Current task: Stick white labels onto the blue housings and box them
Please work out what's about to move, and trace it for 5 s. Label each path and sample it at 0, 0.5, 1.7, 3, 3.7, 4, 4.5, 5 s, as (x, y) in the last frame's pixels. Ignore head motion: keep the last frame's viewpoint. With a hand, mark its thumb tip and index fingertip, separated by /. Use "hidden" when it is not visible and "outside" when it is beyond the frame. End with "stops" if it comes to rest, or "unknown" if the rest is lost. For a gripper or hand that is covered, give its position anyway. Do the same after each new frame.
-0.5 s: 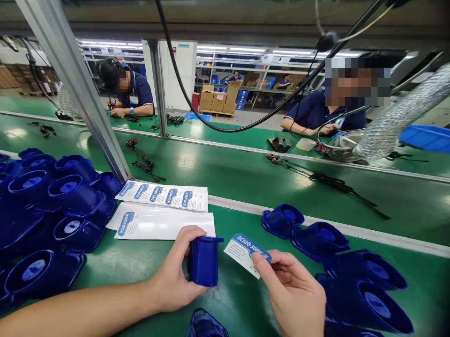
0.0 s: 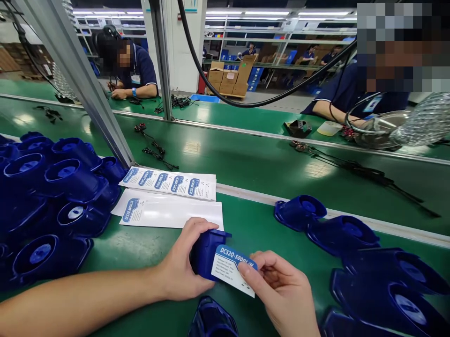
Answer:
blue plastic housing: (209, 254) (209, 253) (209, 254) (209, 254) (209, 255) (212, 259) (219, 264) (219, 265)
white and blue label: (235, 269) (232, 271) (231, 271) (230, 269) (228, 266) (231, 272) (232, 275) (231, 283)
left hand: (210, 274)/(221, 230) (210, 274)/(222, 229) (211, 276)/(221, 228) (210, 278)/(221, 229) (210, 276)/(221, 229) (214, 277)/(225, 236) (218, 278)/(230, 243) (222, 277)/(235, 252)
right hand: (241, 261)/(250, 274) (237, 264)/(247, 277) (235, 263)/(246, 276) (234, 261)/(245, 275) (233, 258)/(244, 275) (243, 250)/(249, 230) (215, 280)/(227, 237) (217, 265)/(240, 257)

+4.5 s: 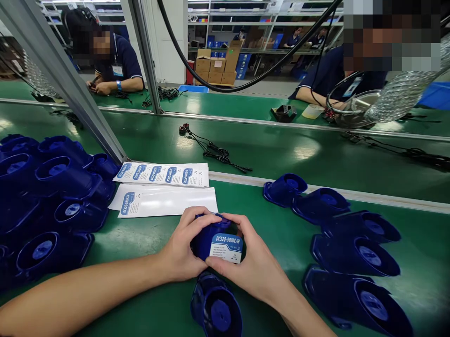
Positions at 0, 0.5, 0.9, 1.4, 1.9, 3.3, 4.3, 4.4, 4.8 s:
blue plastic housing: (214, 241) (214, 241) (204, 210) (218, 224) (216, 230) (212, 236) (214, 241) (214, 240) (213, 235)
white and blue label: (226, 248) (225, 254) (214, 208) (226, 225) (224, 233) (217, 239) (215, 244) (215, 243) (215, 239)
left hand: (214, 253)/(222, 221) (217, 251)/(227, 227) (215, 236)/(191, 196) (212, 237)/(210, 203) (216, 241)/(212, 216) (213, 216)/(207, 214) (203, 217)/(207, 218) (203, 218)/(207, 218) (196, 213)/(206, 212)
right hand: (212, 254)/(221, 218) (212, 240)/(232, 232) (206, 243)/(216, 211) (225, 242)/(226, 209) (221, 250)/(226, 226) (205, 251)/(211, 225) (211, 228)/(217, 231) (214, 223)/(217, 231) (206, 243)/(207, 227)

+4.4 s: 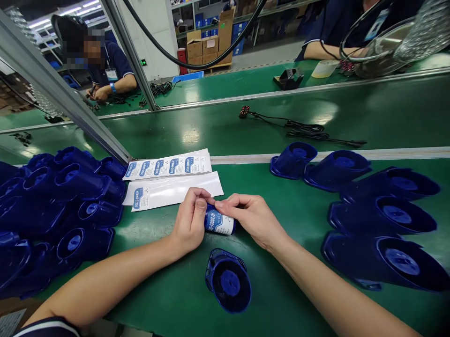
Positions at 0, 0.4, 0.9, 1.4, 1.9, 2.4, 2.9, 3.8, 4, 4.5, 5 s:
blue plastic housing: (218, 219) (217, 215) (216, 216) (216, 220) (218, 221) (218, 204) (210, 214) (207, 215) (207, 215) (211, 211) (209, 214)
white and blue label: (219, 222) (220, 219) (218, 219) (219, 226) (219, 224) (226, 212) (211, 223) (203, 222) (204, 221) (209, 218) (206, 222)
left hand: (203, 199)/(209, 200) (196, 196)/(208, 195) (199, 203)/(209, 197) (206, 207)/(211, 199) (203, 205)/(208, 200) (184, 199)/(191, 177) (200, 210)/(206, 191) (213, 209)/(204, 189) (218, 217)/(200, 183) (227, 242)/(200, 180) (216, 219)/(204, 188)
right hand: (215, 203)/(221, 211) (213, 224)/(211, 209) (206, 226)/(215, 214) (209, 212)/(215, 210) (234, 215)/(225, 198) (234, 198)/(223, 197) (221, 227)/(213, 194) (216, 215)/(211, 196) (216, 215)/(211, 193) (221, 210)/(214, 195) (217, 213)/(211, 198)

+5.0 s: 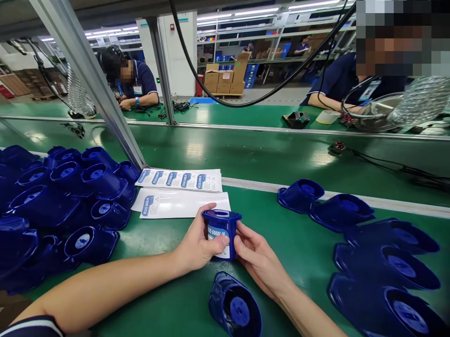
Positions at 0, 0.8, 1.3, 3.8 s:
blue plastic housing: (221, 234) (224, 231) (222, 229) (245, 239)
left hand: (231, 241)/(216, 207) (244, 265)/(216, 203) (224, 227)/(216, 205) (211, 218)/(201, 205)
right hand: (233, 235)/(224, 218) (236, 223)/(224, 214) (231, 233)/(226, 217) (193, 224)/(182, 195)

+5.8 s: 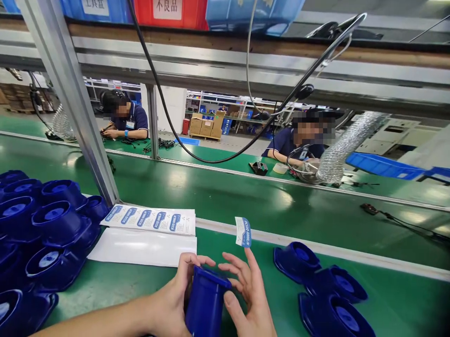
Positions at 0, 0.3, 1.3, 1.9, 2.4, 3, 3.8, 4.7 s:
blue plastic housing: (207, 301) (213, 303) (204, 281) (200, 274) stops
white and blue label: (243, 231) (237, 229) (229, 297) (222, 301) (221, 302) (220, 301) stops
left hand: outside/(206, 271) (208, 321)/(211, 276) (213, 320)/(206, 259) (214, 324)/(206, 257) stops
right hand: (229, 286)/(244, 249) (206, 281)/(237, 245) (235, 291)/(248, 308) (225, 288)/(238, 312) (224, 294)/(238, 313) (223, 288)/(237, 312) (222, 287)/(236, 308) (221, 285)/(236, 308)

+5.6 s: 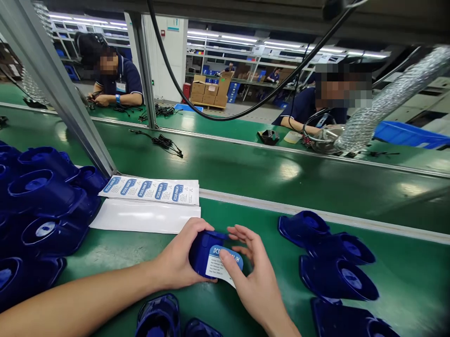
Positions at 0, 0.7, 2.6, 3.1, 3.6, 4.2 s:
blue plastic housing: (209, 254) (212, 254) (212, 255) (218, 263) stops
white and blue label: (224, 265) (223, 264) (221, 256) (225, 266) (227, 267) (227, 269)
right hand: (224, 245)/(233, 229) (206, 272)/(222, 235) (217, 291)/(222, 244) (220, 286)/(225, 250) (221, 286)/(229, 256) (224, 289)/(231, 261)

